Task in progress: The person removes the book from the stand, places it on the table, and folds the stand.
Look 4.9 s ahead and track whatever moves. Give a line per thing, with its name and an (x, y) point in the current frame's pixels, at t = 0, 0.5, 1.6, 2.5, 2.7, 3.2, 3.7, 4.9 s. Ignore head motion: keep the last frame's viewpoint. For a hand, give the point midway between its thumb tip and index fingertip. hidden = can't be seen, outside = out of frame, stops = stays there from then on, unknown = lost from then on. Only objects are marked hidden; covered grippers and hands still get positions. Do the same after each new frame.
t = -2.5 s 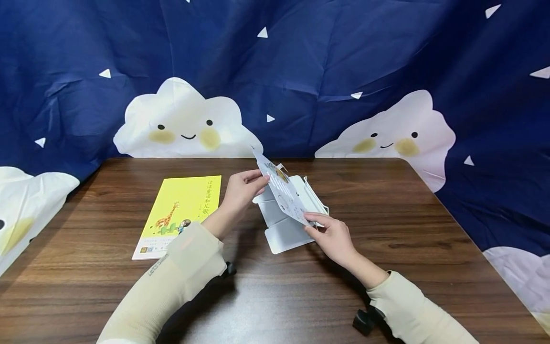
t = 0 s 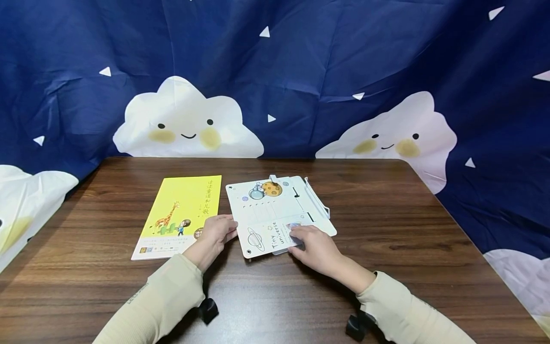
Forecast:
left hand: (244, 221) (244, 224) (244, 225) (244, 225) (243, 225) (244, 225) (244, 224) (246, 210)
right hand: (296, 241) (296, 239) (333, 214) (327, 220) (323, 222) stops

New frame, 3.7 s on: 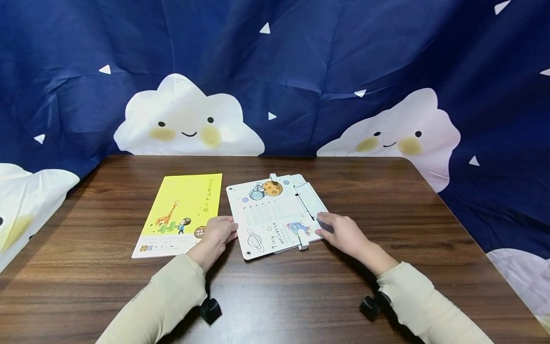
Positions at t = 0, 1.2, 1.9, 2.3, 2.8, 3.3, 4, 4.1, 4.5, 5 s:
left hand: (245, 223) (247, 209) (247, 209) (247, 203) (257, 207) (255, 219) (254, 223) unknown

